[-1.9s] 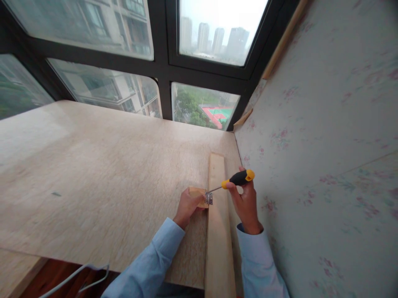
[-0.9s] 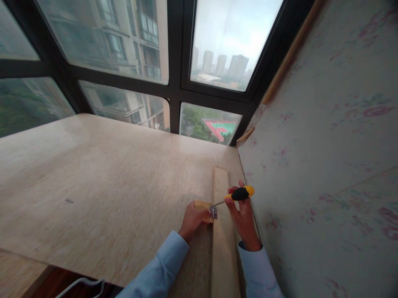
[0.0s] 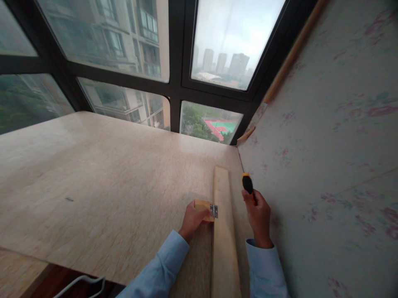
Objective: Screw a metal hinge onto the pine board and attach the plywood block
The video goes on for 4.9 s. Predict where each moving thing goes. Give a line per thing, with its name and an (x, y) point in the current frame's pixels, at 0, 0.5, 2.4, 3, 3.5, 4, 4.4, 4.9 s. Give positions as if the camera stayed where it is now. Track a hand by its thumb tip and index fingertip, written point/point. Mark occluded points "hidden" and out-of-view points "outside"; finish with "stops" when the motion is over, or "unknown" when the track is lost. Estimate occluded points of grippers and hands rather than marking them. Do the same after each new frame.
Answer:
yellow and black screwdriver: (249, 187) (241, 196) (237, 203) stops
small metal screw: (70, 199) (70, 199) (70, 199) (80, 208) (92, 217) (188, 205) (213, 210) (214, 209)
right hand: (244, 191)/(243, 193) (237, 197)/(238, 199) (138, 193)/(138, 191) (67, 202)/(73, 202) (94, 223)/(95, 222) (186, 202)/(186, 199) (216, 198)/(215, 196) (217, 202)/(211, 199)

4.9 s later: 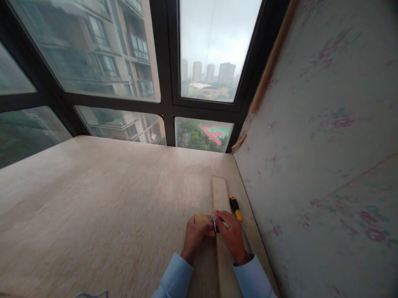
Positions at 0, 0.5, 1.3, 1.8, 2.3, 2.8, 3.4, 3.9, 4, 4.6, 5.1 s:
right hand: (217, 216)/(211, 214) (218, 215)/(212, 213) (219, 215)/(215, 213) (216, 223)/(211, 224) (215, 225)/(211, 226) (215, 228)/(209, 227) (213, 229)/(210, 230) (212, 228)/(211, 231) (213, 227)/(211, 230) (211, 231)/(214, 234) (212, 227)/(214, 233)

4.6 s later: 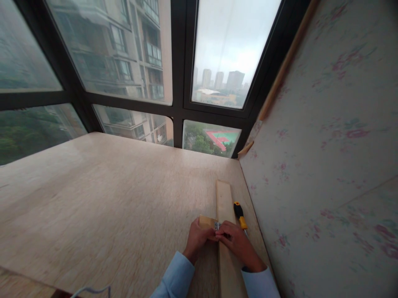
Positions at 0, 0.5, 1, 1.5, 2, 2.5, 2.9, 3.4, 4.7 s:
yellow and black screwdriver: (241, 219) (241, 219) (241, 219) (241, 219) (239, 215) (242, 214) (246, 211) (255, 215) (261, 226)
right hand: (215, 234)/(216, 239) (216, 230)/(216, 237) (215, 229)/(217, 237) (215, 235)/(216, 233) (242, 220)/(244, 217) (242, 218)/(241, 224) (248, 211)/(241, 208) (258, 216)/(252, 211) (266, 234)/(257, 219)

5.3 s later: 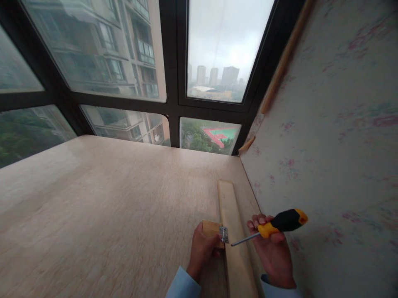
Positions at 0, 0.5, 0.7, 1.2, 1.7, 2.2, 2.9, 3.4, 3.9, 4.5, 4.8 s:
yellow and black screwdriver: (274, 227) (276, 229) (276, 230) (272, 229) (270, 229) (269, 228) (271, 230) (275, 232) (270, 223) (255, 226) (252, 226)
right hand: (281, 236)/(267, 220) (283, 238)/(270, 220) (282, 238)/(269, 221) (279, 238)/(267, 221) (275, 237)/(264, 221) (276, 237)/(265, 220) (277, 240)/(266, 222) (283, 242)/(271, 221) (265, 226)/(267, 214) (251, 231)/(249, 221) (248, 231)/(246, 221)

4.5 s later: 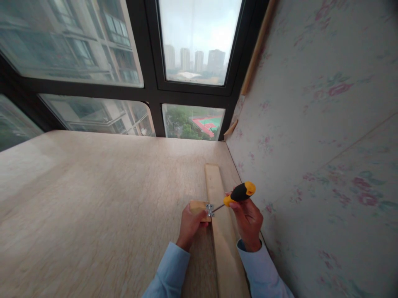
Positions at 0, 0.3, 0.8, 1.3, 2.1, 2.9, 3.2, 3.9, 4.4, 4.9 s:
yellow and black screwdriver: (234, 197) (231, 197) (233, 196) (231, 195) (233, 197) (227, 198) (234, 203) (225, 200) (225, 202) (223, 198)
right hand: (231, 202)/(229, 194) (228, 202)/(226, 195) (229, 202)/(228, 194) (228, 200)/(228, 194) (231, 200)/(228, 190) (227, 204)/(223, 187) (222, 205)/(225, 195) (216, 208)/(219, 194) (222, 208)/(219, 189) (224, 204)/(218, 190)

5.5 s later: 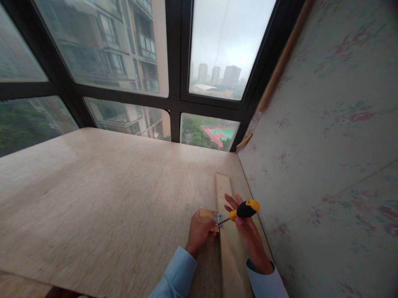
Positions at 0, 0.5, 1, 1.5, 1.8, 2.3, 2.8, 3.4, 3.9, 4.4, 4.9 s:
right hand: (238, 217)/(236, 196) (227, 219)/(234, 209) (243, 216)/(235, 197) (234, 216)/(229, 200) (229, 219)/(230, 211) (228, 218)/(229, 208) (236, 218)/(234, 198) (236, 216)/(235, 199) (232, 214)/(234, 207) (231, 218)/(234, 206) (239, 217)/(238, 199)

